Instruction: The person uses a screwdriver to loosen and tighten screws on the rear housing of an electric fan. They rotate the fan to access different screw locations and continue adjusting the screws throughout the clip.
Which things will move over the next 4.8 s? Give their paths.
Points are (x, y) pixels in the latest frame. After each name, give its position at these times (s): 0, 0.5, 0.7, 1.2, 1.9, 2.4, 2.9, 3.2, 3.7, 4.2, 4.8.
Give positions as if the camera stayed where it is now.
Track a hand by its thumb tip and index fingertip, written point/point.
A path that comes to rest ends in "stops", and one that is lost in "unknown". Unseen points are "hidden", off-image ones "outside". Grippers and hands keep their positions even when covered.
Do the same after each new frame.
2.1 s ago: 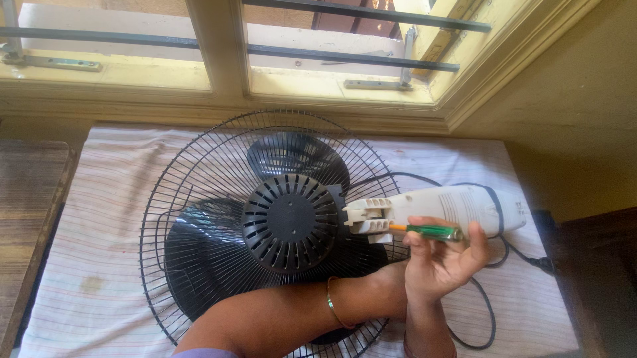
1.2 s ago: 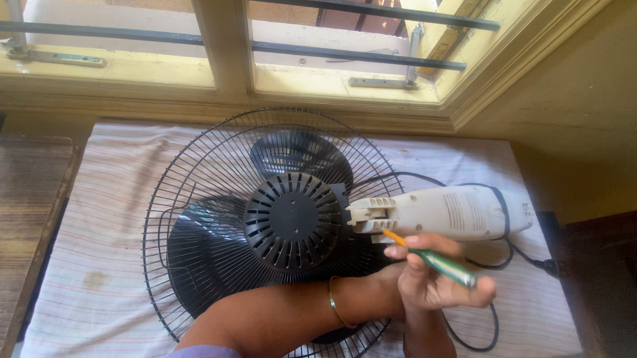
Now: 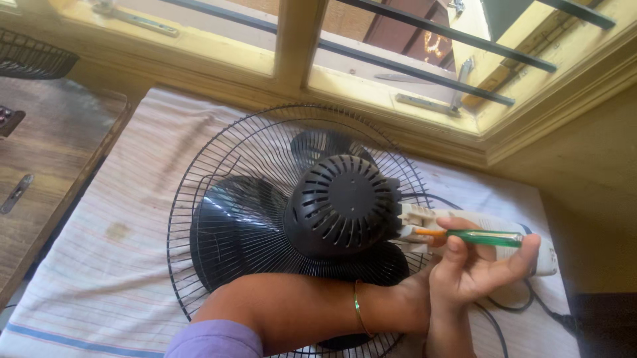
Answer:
black electric fan with white base: (330, 214) (334, 201) (333, 199) (332, 197) (331, 199) (329, 202) (321, 207) stops
left hand: (440, 292)/(442, 293) (440, 301)/(443, 303) (439, 301)/(442, 303) (438, 305)/(442, 306) (438, 306)/(444, 306) (437, 310)/(444, 309) (438, 315)/(445, 312) (439, 315)/(447, 313) (440, 317)/(450, 314) stops
right hand: (458, 234)/(526, 236) (451, 238)/(521, 241) (458, 237)/(521, 238) (457, 237)/(514, 239) (458, 235)/(515, 235) (450, 228)/(515, 227) (462, 232)/(521, 225) (455, 239)/(524, 233) (454, 237)/(524, 235) (442, 240)/(447, 221) (462, 247)/(454, 210)

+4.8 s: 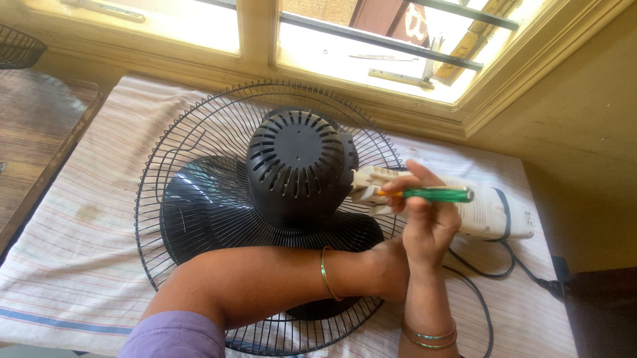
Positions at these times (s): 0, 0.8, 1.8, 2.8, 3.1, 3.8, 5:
green-handled screwdriver: (424, 194) (451, 190) (416, 184) (429, 196) (428, 191) (455, 178) (427, 185)
left hand: (415, 289)/(428, 284) (413, 290)/(427, 283) (412, 293)/(428, 284) (406, 291)/(422, 277) (405, 291)/(420, 276) (406, 290)/(419, 274) (407, 291)/(416, 278)
right hand: (415, 201)/(409, 168) (459, 200)/(453, 175) (403, 191)/(401, 170) (418, 203)/(433, 184) (412, 197)/(417, 184) (441, 183)/(450, 165) (403, 190)/(418, 172)

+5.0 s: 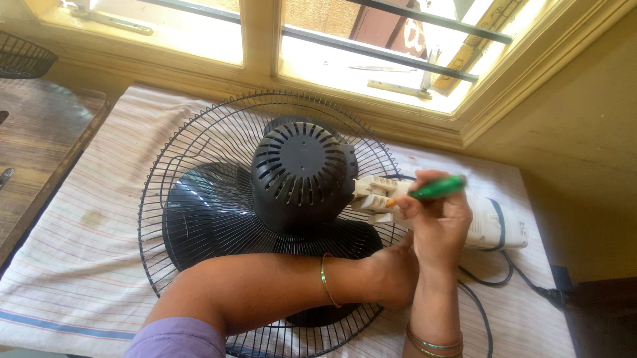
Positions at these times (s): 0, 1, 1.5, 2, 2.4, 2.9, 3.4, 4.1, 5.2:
green-handled screwdriver: (426, 191) (426, 188) (427, 190) (438, 190) (446, 183) (430, 193) (433, 191) (427, 187) (432, 209)
right hand: (402, 196)/(417, 178) (421, 191)/(425, 180) (419, 194)/(425, 182) (430, 192)/(430, 189) (438, 189)/(446, 176) (418, 201)/(424, 178) (438, 201)/(440, 171) (437, 190)/(434, 179) (419, 219)/(418, 182)

